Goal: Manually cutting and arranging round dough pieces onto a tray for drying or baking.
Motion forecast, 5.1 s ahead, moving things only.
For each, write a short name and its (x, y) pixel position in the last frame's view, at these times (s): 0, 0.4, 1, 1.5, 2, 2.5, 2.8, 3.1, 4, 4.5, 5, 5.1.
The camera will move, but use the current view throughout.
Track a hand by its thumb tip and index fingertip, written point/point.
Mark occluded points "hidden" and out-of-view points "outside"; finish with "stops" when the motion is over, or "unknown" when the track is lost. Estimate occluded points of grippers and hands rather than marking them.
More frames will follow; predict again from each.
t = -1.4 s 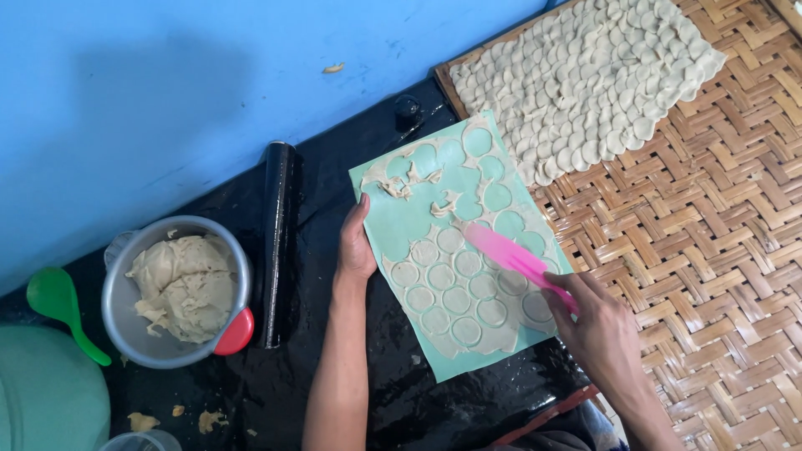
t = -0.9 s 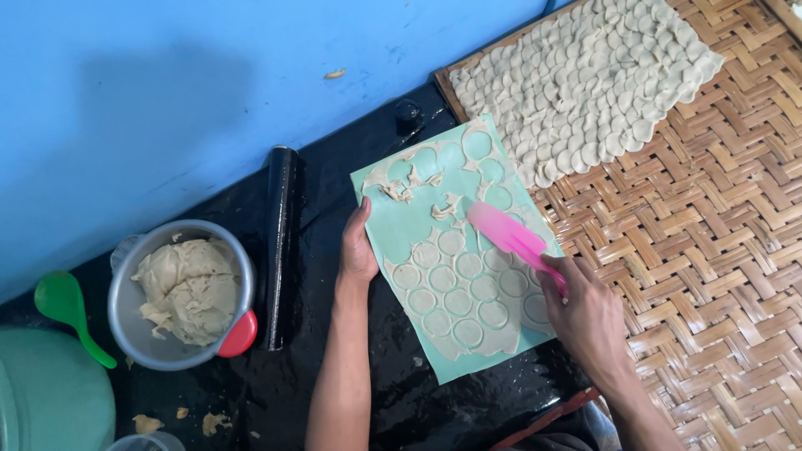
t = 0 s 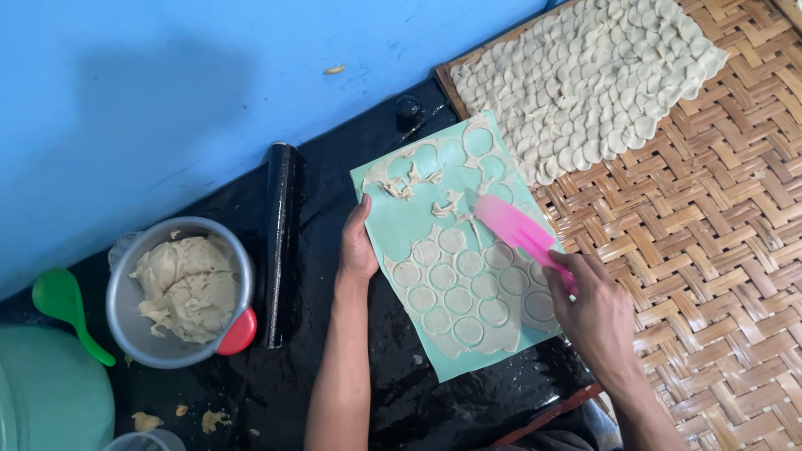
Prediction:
pink spatula: (523, 234) (517, 258) (513, 259) (496, 260) (525, 240) (499, 247) (507, 242) (581, 214) (702, 157) (581, 216) (591, 259) (591, 261)
round dough piece: (451, 239) (451, 239) (451, 239) (451, 239) (451, 239) (450, 240) (462, 226) (552, 181) (689, 116) hidden hidden hidden
left hand: (363, 197)/(388, 184) (363, 196)/(387, 183) (363, 196)/(389, 184) (362, 196)/(388, 183) (363, 196)/(388, 183) (362, 200)/(387, 187) (360, 201)/(387, 187) (361, 200)/(387, 185) (367, 200)/(389, 185) (378, 213)/(388, 196) stops
right hand: (546, 274)/(552, 262) (547, 290)/(551, 275) (554, 285)/(552, 270) (536, 275)/(528, 261) (553, 269)/(560, 255) (532, 275)/(536, 264) (540, 275)/(537, 270) (600, 254)/(599, 253) (708, 199)/(722, 195) (594, 257)/(606, 248) (614, 292)/(628, 289) (616, 292)/(630, 292)

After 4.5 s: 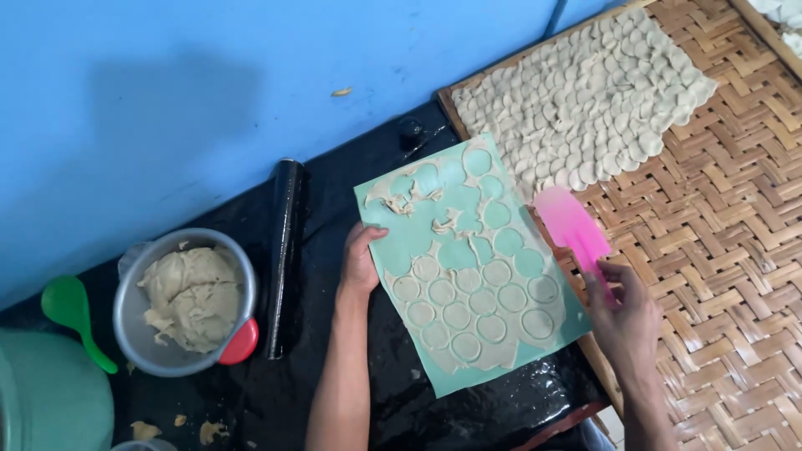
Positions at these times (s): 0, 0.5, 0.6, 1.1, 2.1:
pink spatula: (576, 236) (586, 277) (587, 279) (540, 219) (559, 267)
right hand: (590, 275)/(601, 267) (609, 311)/(623, 308) (611, 311)/(625, 312) (558, 241)/(571, 244) (583, 305)/(587, 291)

